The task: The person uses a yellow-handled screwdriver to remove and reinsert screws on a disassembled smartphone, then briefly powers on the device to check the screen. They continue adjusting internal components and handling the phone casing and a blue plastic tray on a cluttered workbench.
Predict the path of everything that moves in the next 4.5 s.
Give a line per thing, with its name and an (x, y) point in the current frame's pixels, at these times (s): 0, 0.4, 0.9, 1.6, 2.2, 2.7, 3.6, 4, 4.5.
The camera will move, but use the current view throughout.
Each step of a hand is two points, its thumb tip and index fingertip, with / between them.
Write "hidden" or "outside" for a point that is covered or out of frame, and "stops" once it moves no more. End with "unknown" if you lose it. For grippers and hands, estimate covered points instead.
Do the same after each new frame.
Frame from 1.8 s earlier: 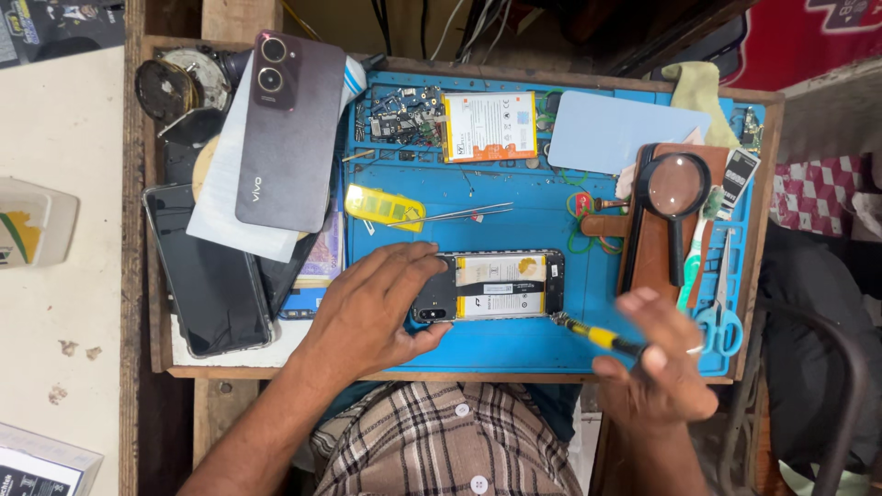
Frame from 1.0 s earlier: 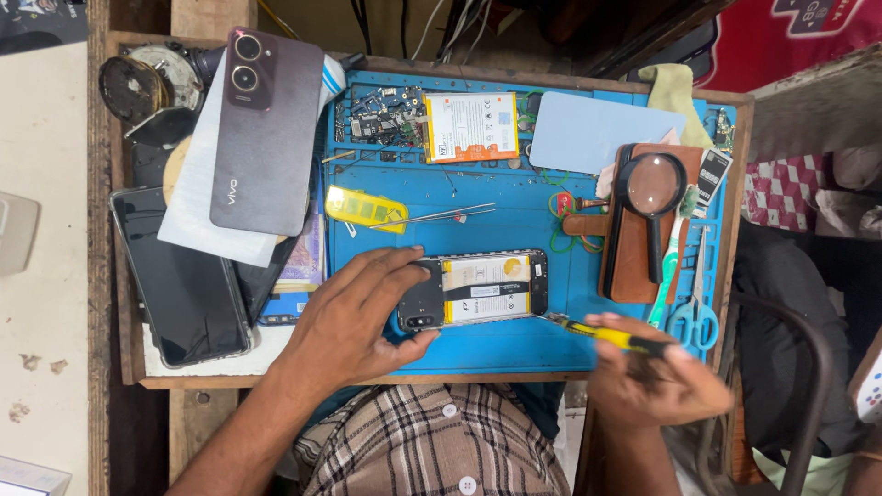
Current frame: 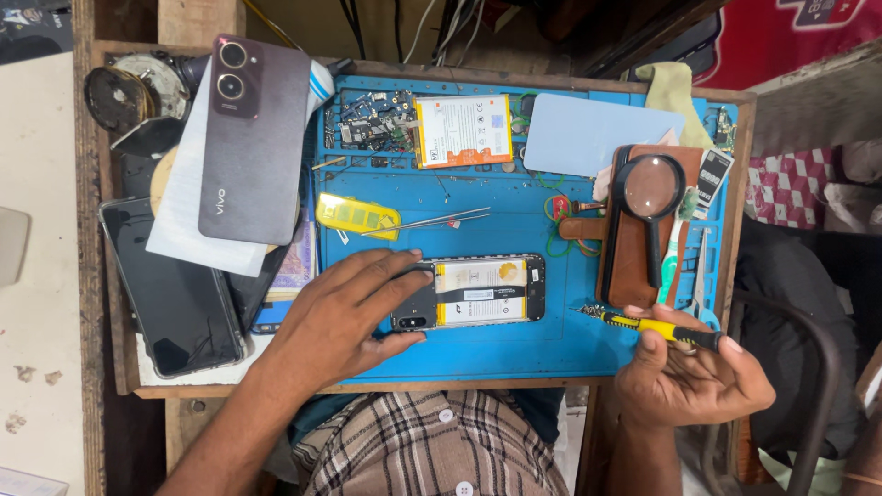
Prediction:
yellow-handled screwdriver: (656, 328) (657, 324) (575, 304) hidden hidden (566, 314) stops
disassembled smartphone: (469, 291) (471, 291) (467, 295) (458, 301) (459, 290) (361, 292) (392, 294) (411, 298) (403, 342)
phone in brown flip case: (645, 231) (645, 231) (645, 231) (645, 231) (645, 231) (645, 231) (646, 233) (677, 244) (617, 218)
black magnifying glass: (650, 187) (650, 187) (650, 187) (650, 187) (650, 187) (650, 187) (690, 196) (715, 201) (651, 199)
green toothbrush: (671, 256) (671, 256) (671, 256) (671, 256) (671, 256) (671, 256) (676, 277) (679, 287) (662, 252)
left hand: (418, 340)/(423, 278) (412, 336)/(421, 286) (417, 343)/(418, 277) (413, 344)/(397, 258) (433, 323)/(424, 206) (386, 327)/(362, 208) (419, 336)/(405, 211) (443, 348)/(410, 214) (420, 386)/(412, 264)
right hand: (655, 329)/(717, 348) (646, 309)/(686, 296) (556, 314)/(574, 268) (482, 341)/(507, 253) (465, 345)/(496, 263) (500, 332)/(530, 272) (679, 293)/(707, 235) (625, 287)/(689, 261) (620, 245)/(663, 225)

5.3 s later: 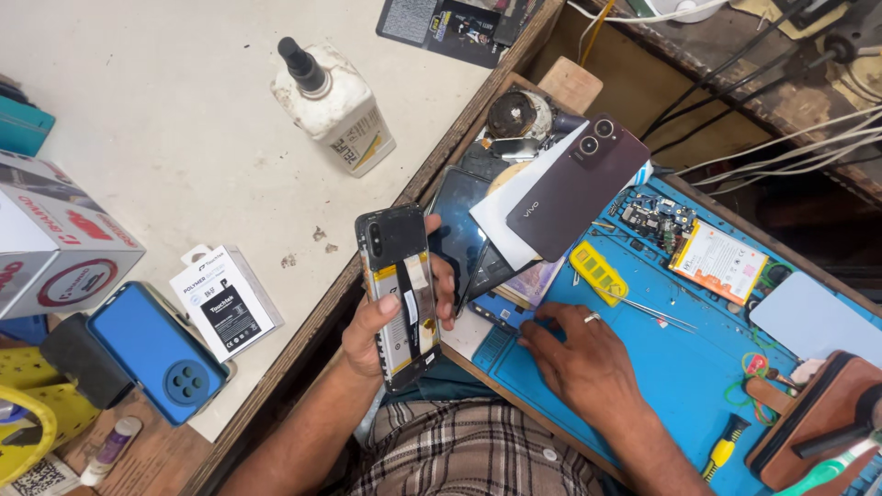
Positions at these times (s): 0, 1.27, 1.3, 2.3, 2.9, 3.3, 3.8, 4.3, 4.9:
disassembled smartphone: (400, 296) (522, 315) (524, 316) (532, 296) (521, 292) (448, 280) (399, 272) (417, 282) (457, 259)
blue phone back cover: (507, 311) (684, 335) (684, 334) (746, 366) (811, 409) (610, 400) (602, 397) stops
maroon Vivo phone: (577, 186) (577, 186) (577, 186) (577, 186) (577, 186) (577, 186) (577, 186) (559, 198) (649, 267)
white paper sheet: (507, 214) (507, 214) (507, 214) (507, 214) (507, 214) (507, 214) (507, 214) (507, 216) (575, 274)
black phone in clear case: (462, 234) (462, 234) (462, 234) (462, 234) (462, 234) (462, 234) (462, 234) (462, 234) (441, 209)
folded purple banknote: (533, 280) (657, 351) stops
left hand: (392, 302)/(431, 222) (533, 324)/(555, 262) (537, 326)/(559, 264) (543, 302)/(570, 240) (533, 300)/(559, 236) (462, 299)/(473, 210) (418, 285)/(422, 196) (446, 318)/(420, 227) (477, 297)/(427, 216)
right hand: (523, 347)/(524, 327) (700, 412)/(713, 404) (694, 412)/(706, 401) (771, 430)/(769, 403) (755, 440)/(718, 411) (689, 416)/(676, 401) (672, 402)/(691, 385) (604, 210)/(536, 154) (674, 296)/(630, 212)

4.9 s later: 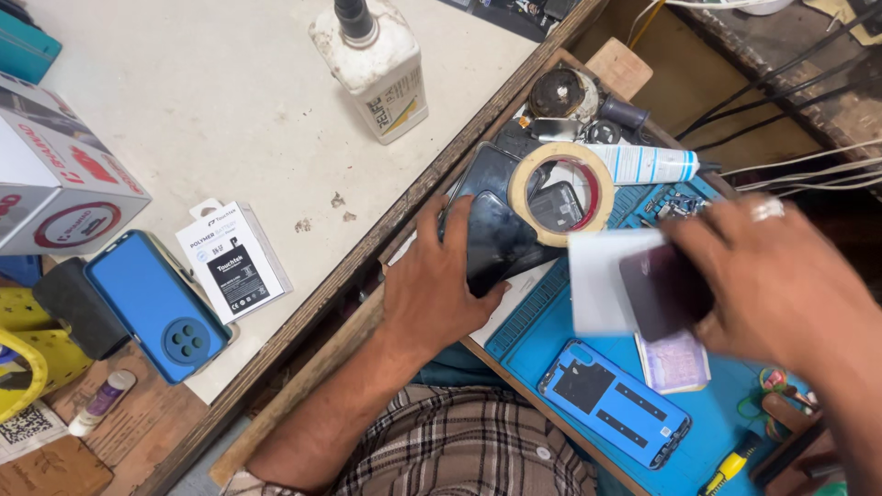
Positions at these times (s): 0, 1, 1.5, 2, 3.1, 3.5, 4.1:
disassembled smartphone: (489, 248) (318, 259) (301, 265) (358, 262) (538, 271) (540, 252) (552, 300)
maroon Vivo phone: (682, 282) (689, 331) stops
white paper sheet: (606, 280) (621, 323) stops
black phone in clear case: (480, 193) (373, 192) (378, 197) (431, 192) (524, 211) (562, 202) (537, 222)
masking tape roll: (561, 194) (524, 205) (201, 191) stops
tiny pink button strip: hidden hidden hidden hidden (731, 428) (687, 428) (690, 450)
left hand: (503, 290)/(465, 198) (361, 295)/(315, 176) (345, 323)/(304, 176) (396, 315)/(363, 188) (525, 312)/(535, 212) (542, 284)/(542, 186) (571, 315)/(586, 243)
right hand: (707, 316)/(676, 224) (576, 266)/(559, 237) (430, 271)/(413, 254) (480, 272)/(443, 264) (743, 445)/(755, 436) (687, 445)/(699, 438) (686, 459)/(696, 457)

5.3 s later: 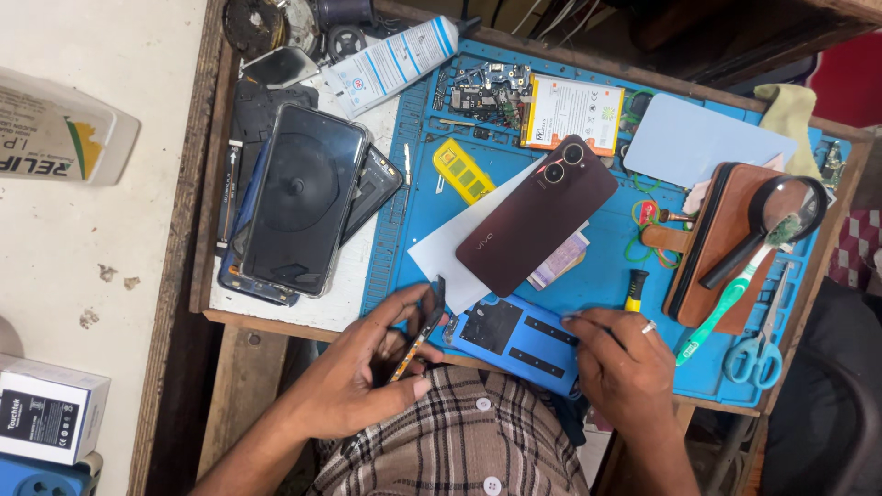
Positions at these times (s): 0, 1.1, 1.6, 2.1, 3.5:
disassembled smartphone: (413, 338) (441, 329) (342, 327) (420, 307) (374, 312)
blue phone back cover: (521, 342) (521, 377) (423, 383) (483, 358) (458, 344)
small yellow plastic tray: (463, 172) (463, 172) (463, 172) (463, 172) (486, 154)
tiny pink button strip: hidden (544, 320) (551, 291) (543, 296) (543, 296)
left hand: (418, 385)/(425, 286) (485, 378)/(442, 253) (378, 363)/(355, 249) (457, 346)/(431, 224) (403, 349)/(373, 224)
right hand: (587, 333)/(571, 321) (552, 358)/(551, 349) (560, 328)/(549, 308) (696, 309)/(709, 300) (484, 194)/(460, 175)

